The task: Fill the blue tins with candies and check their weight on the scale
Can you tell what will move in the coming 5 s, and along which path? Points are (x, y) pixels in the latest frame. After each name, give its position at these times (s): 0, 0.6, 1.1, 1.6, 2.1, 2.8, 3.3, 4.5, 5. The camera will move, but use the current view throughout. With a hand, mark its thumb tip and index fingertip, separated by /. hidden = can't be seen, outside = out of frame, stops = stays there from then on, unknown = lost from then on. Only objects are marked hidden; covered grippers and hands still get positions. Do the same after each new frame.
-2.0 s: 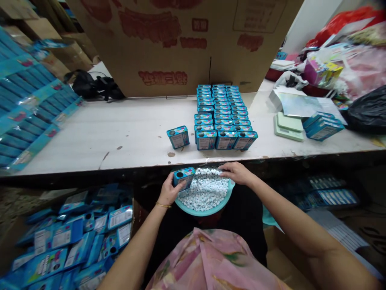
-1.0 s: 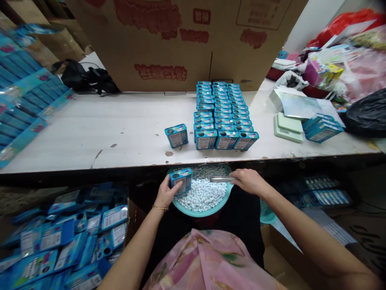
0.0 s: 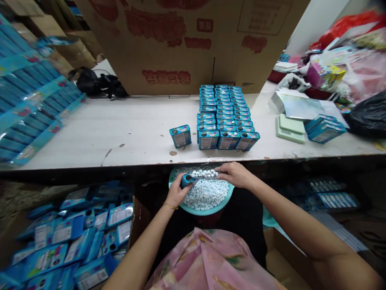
blue candy tin: (188, 180) (185, 181) (194, 180) (187, 181) (189, 182) (178, 160) hidden (181, 136) (181, 136)
blue candy tin: hidden hidden hidden hidden hidden hidden hidden (136, 206) (162, 204)
narrow metal scoop: (206, 174) (225, 177) (212, 182) (207, 175) (203, 177) (221, 182) (217, 189) (218, 187) (227, 185)
left hand: (192, 184)/(189, 176) (185, 182)/(183, 176) (192, 180)/(190, 175) (192, 184)/(189, 176) (193, 185)/(191, 176) (179, 164)/(175, 156) unknown
right hand: (217, 177)/(214, 173) (233, 179)/(231, 177) (215, 184)/(212, 180) (219, 179)/(215, 175) (212, 178)/(217, 178) (231, 186)/(227, 184) (226, 194)/(225, 190) (226, 193)/(224, 189) (233, 187)/(231, 184)

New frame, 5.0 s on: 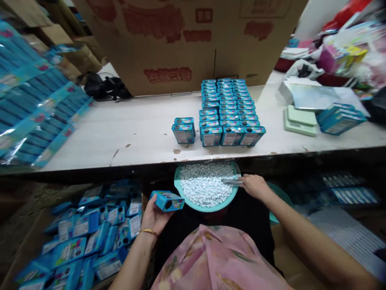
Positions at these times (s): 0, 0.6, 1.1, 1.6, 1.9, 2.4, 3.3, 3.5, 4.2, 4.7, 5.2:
blue candy tin: (168, 201) (186, 181) (192, 180) (188, 179) (197, 179) (189, 178) (190, 182) (198, 182) (192, 179) stops
narrow metal scoop: (233, 182) (215, 176) (207, 174) (229, 177) (213, 180) (215, 173) (227, 180) (214, 180) (213, 174) (208, 174) (222, 180)
left hand: (159, 193)/(165, 192) (174, 176)/(180, 177) (182, 175)/(189, 176) (177, 174)/(183, 175) (185, 173)/(190, 175) (176, 176)/(183, 177) (180, 177)/(184, 178) (188, 176)/(193, 178) (180, 175)/(187, 177) (184, 175)/(191, 177) (182, 176)/(188, 177)
right hand: (239, 184)/(237, 181) (224, 180)/(221, 176) (214, 176)/(217, 176) (235, 179)/(234, 177) (216, 182)/(214, 177) (225, 178)/(221, 173) (233, 181)/(231, 178) (219, 183)/(217, 179) (224, 177)/(220, 172) (214, 175)/(219, 174) (227, 182)/(226, 179)

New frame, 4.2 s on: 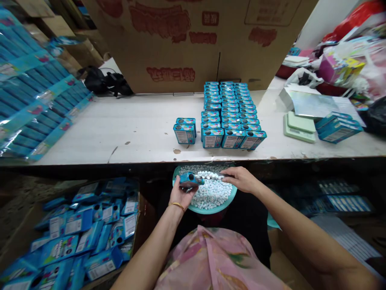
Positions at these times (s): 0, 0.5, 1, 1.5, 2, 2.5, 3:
narrow metal scoop: (212, 176) (207, 176) (220, 182) (211, 181) (206, 175) (208, 174) (214, 183)
right hand: (223, 180)/(219, 174) (214, 177)/(219, 176) (226, 185)/(224, 182) (220, 184)/(217, 180) (216, 178)/(215, 176) (218, 177)/(220, 176) (219, 185)/(217, 182)

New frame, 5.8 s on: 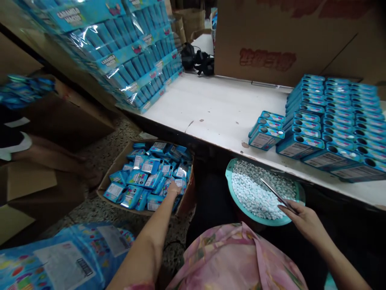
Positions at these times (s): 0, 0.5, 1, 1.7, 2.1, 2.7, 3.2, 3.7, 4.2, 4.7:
blue candy tin: hidden hidden (186, 169) (173, 187) (216, 190) (249, 183) (249, 184) (254, 180) (255, 181) (262, 187)
narrow metal scoop: (278, 197) (282, 207) (281, 206) (281, 202) (286, 202) (271, 192) (273, 186) (289, 184) (287, 187) (281, 172)
left hand: (179, 189)/(175, 181) (178, 186)/(177, 182) (193, 173)/(185, 165) (174, 191)/(172, 183) (210, 196)/(207, 181) (250, 182)/(245, 174) (249, 184)/(245, 173) (252, 186)/(248, 170) (252, 187)/(250, 173) (258, 189)/(259, 177)
right hand: (279, 208)/(276, 203) (285, 221)/(280, 213) (284, 219)/(278, 212) (291, 218)/(285, 211) (297, 215)/(291, 206) (270, 193)/(268, 191) (285, 196)/(280, 188) (308, 197)/(300, 186) (306, 197)/(303, 194) (302, 191)/(291, 177)

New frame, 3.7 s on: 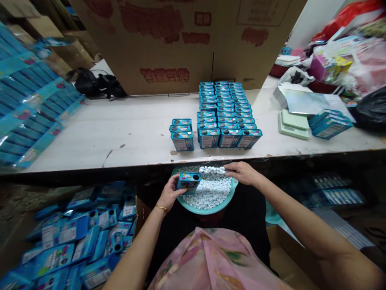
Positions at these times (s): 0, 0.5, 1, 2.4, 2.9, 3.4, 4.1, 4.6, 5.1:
blue candy tin: (189, 181) (191, 181) (195, 185) (190, 176) (194, 184) (197, 180) (189, 180) (190, 180) (181, 179)
narrow metal scoop: (213, 171) (208, 175) (198, 166) hidden (215, 170) (215, 181) (208, 174) (203, 175) (202, 213)
left hand: (187, 189)/(182, 175) (189, 189)/(185, 176) (190, 189)/(192, 176) (191, 176)/(194, 173) (194, 191)/(195, 177) (196, 178)/(195, 175) (192, 184)/(189, 177) (195, 186)/(193, 178) (183, 183)/(179, 176)
right hand: (226, 174)/(222, 168) (220, 176)/(221, 175) (216, 174)/(207, 166) unknown

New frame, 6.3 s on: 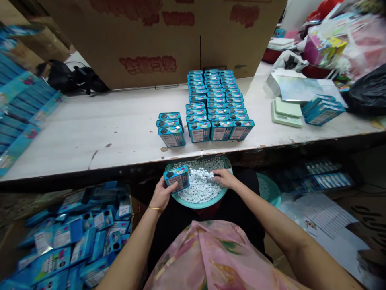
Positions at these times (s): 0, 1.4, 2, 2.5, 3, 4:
narrow metal scoop: (204, 174) (210, 178) (205, 171) (195, 172) (219, 175) (197, 173)
left hand: (177, 182)/(175, 174) (183, 180)/(181, 173) (178, 184)/(175, 177) (186, 181)/(183, 173) (182, 184)/(179, 177) (186, 182)/(183, 173)
right hand: (214, 179)/(208, 176) (216, 179)/(212, 177) (216, 175)/(211, 172) (204, 172)/(203, 171) (228, 174)/(224, 172) (209, 175)/(205, 173)

